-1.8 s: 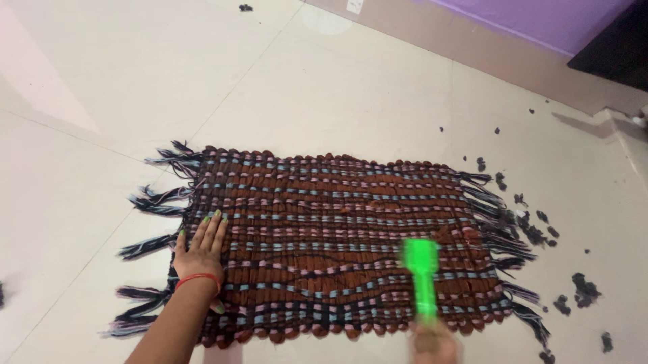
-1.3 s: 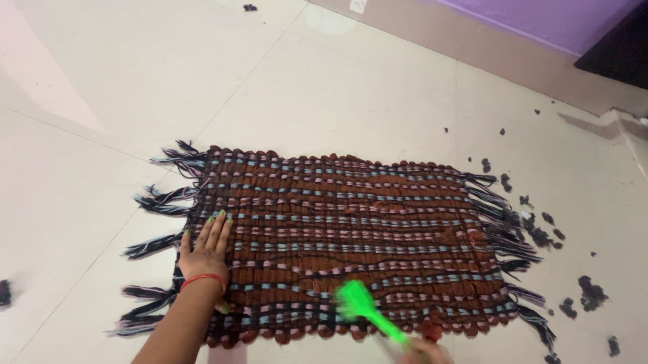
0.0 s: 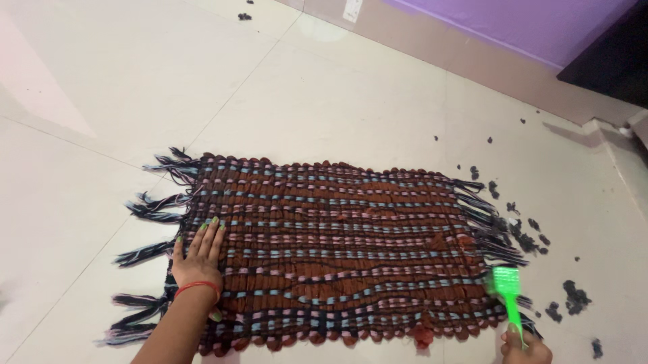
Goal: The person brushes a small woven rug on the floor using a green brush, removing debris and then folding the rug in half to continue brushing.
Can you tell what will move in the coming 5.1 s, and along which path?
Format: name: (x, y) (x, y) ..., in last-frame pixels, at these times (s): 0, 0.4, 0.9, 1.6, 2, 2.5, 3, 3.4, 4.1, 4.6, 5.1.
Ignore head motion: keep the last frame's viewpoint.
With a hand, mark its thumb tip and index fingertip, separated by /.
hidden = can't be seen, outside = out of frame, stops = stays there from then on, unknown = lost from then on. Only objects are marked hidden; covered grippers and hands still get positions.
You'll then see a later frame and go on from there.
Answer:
green plastic brush: (509, 298) (310, 303) (421, 301) (386, 283) (425, 277) (400, 260) (433, 269) (441, 253) (488, 275) (376, 223) (447, 247)
brown woven rug with tassels: (331, 250) (331, 250) (331, 250) (334, 243) (320, 239) (328, 241) (320, 239) stops
left hand: (210, 324)/(220, 228) (209, 318)/(218, 228) (218, 317)/(223, 223) (370, 303)/(355, 238) (360, 296)/(343, 233) (359, 302)/(344, 236) (362, 302)/(343, 238) (362, 297)/(339, 237) (359, 273)/(339, 238) (354, 232)/(338, 203) (345, 229)/(335, 206)
right hand: (488, 331)/(484, 333) (346, 335)/(348, 331) (451, 328)/(449, 330) (402, 314)/(399, 317) (453, 309)/(457, 307) (414, 298)/(413, 288) (457, 298)/(454, 300) (447, 286)/(446, 283) (492, 303)/(488, 305) (388, 254)/(384, 254) (460, 276)/(454, 276)

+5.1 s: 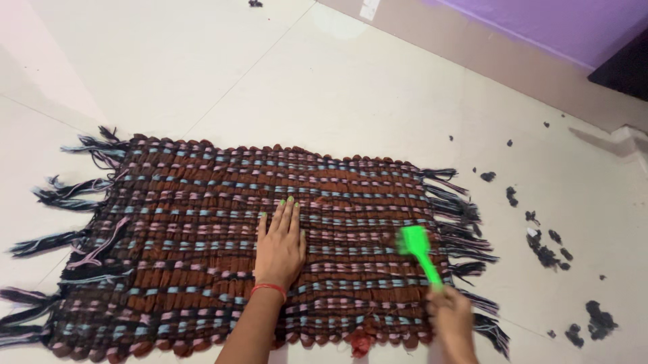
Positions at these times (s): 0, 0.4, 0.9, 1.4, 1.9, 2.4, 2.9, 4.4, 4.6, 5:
green plastic brush: (422, 257) (390, 211) (347, 184) (456, 215) (325, 174) (454, 205) (328, 178) (447, 227) (401, 211) (395, 238)
left hand: (302, 230)/(294, 204) (293, 226)/(294, 207) (294, 245)/(291, 177) (294, 240)/(295, 185) (294, 249)/(289, 173) (292, 250)/(288, 177) (292, 244)/(288, 175) (301, 272)/(295, 201) stops
right hand: (433, 291)/(427, 290) (400, 247)/(392, 250) (365, 208)/(359, 219) (451, 233)/(446, 238) (341, 194)/(337, 206) (447, 222)/(441, 229) (344, 198)/(341, 210) (443, 255)/(436, 262) (405, 247)/(398, 250) (408, 264)/(403, 274)

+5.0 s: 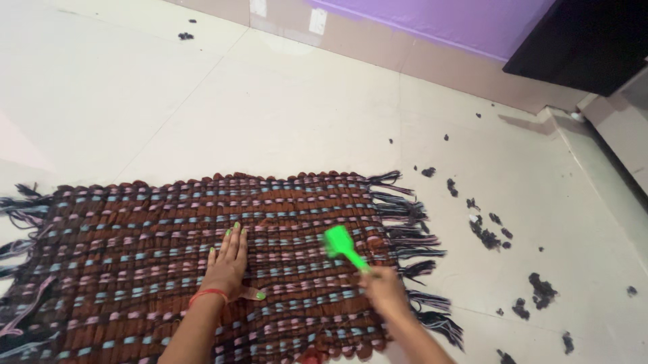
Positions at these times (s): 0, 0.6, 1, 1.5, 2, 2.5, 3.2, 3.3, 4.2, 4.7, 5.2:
green plastic brush: (348, 252) (322, 243) (322, 251) (373, 241) (314, 293) (369, 257) (365, 279) (392, 275) (377, 268) (329, 268) (364, 285)
left hand: (260, 304)/(244, 230) (257, 301)/(240, 229) (255, 297)/(242, 230) (254, 302)/(242, 232) (256, 300)/(243, 236) (258, 304)/(244, 239) (253, 321)/(246, 241) stops
right hand: (364, 276)/(361, 286) (338, 269)/(337, 282) (342, 272)/(343, 286) (386, 271)/(383, 285) (342, 320)/(339, 329) (383, 291)/(380, 298) (391, 302)/(391, 315) (413, 297)/(412, 313) (400, 299)/(397, 309) (347, 310)/(342, 316) (395, 310)/(395, 325)

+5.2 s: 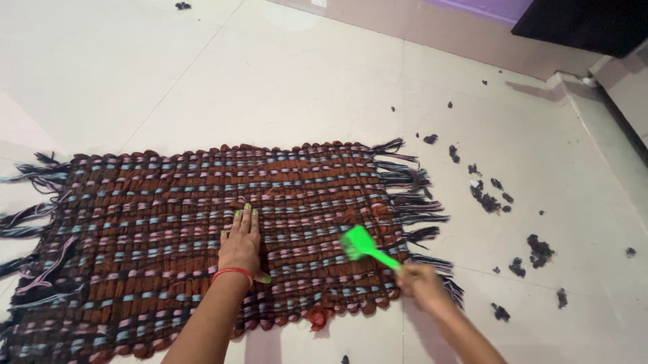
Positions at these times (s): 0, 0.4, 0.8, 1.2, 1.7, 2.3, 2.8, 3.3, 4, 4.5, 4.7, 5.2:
green plastic brush: (370, 250) (396, 221) (281, 223) (378, 209) (282, 165) (343, 177) (285, 171) (325, 192) (305, 180) (330, 215) (383, 209) (300, 196)
left hand: (264, 285)/(254, 210) (263, 285)/(253, 211) (261, 283)/(252, 210) (261, 284)/(252, 209) (255, 283)/(250, 208) (262, 286)/(249, 202) (258, 277)/(247, 200) (255, 243)/(242, 182) (250, 245)/(243, 190) (251, 250)/(243, 187) stops
right hand: (400, 272)/(399, 286) (405, 253)/(398, 257) (293, 245)/(294, 259) (391, 233)/(387, 242) (297, 188)/(295, 193) (357, 190)/(355, 200) (300, 192)/(296, 202) (343, 211)/(341, 223) (321, 209)/(316, 215) (349, 235)/(346, 246) (397, 227)/(396, 240) (319, 222)/(315, 231)

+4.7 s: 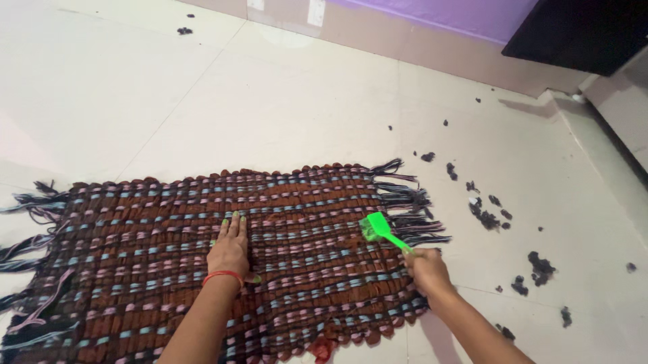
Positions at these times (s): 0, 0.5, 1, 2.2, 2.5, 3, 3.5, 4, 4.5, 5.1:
green plastic brush: (387, 234) (301, 223) (389, 243) (303, 239) (329, 263) (370, 260) (249, 281) (401, 276) (260, 271) (406, 268)
left hand: (254, 284)/(242, 216) (253, 283)/(241, 216) (247, 276)/(241, 216) (257, 279)/(239, 221) (227, 322)/(223, 236) (213, 334)/(195, 251) (212, 329)/(195, 253) (208, 323)/(196, 255) (200, 315)/(196, 255) (187, 312)/(198, 254)
right hand: (403, 252)/(402, 267) (322, 250)/(318, 259) (405, 264)/(404, 268) (326, 268)/(326, 268) (357, 281)/(357, 287) (393, 277)/(394, 268) (274, 298)/(283, 292) (416, 301)/(422, 296) (288, 294)/(272, 273) (430, 298)/(421, 270)

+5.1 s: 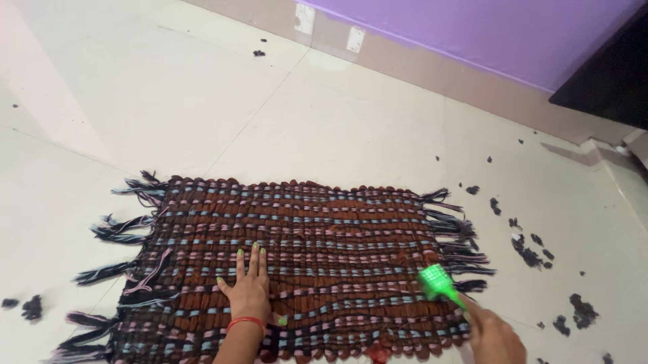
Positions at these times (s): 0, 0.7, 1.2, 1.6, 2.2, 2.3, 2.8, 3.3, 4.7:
green plastic brush: (447, 289) (315, 279) (463, 280) (315, 213) (339, 227) (366, 233) (359, 199) (314, 208) (430, 266)
left hand: (251, 301)/(262, 251) (278, 327)/(259, 254) (252, 294)/(262, 246) (252, 264)/(246, 210) (247, 266)/(240, 213) (247, 265)/(240, 214) (246, 269)/(236, 215) (238, 266)/(235, 216) (230, 300)/(245, 256)
right hand: (469, 320)/(462, 292) (339, 301)/(336, 304) (460, 311)/(453, 311) (324, 241)/(318, 246) (356, 251)/(349, 260) (381, 256)/(375, 267) (360, 226)/(352, 229) (332, 227)/(328, 238) (437, 289)/(430, 299)

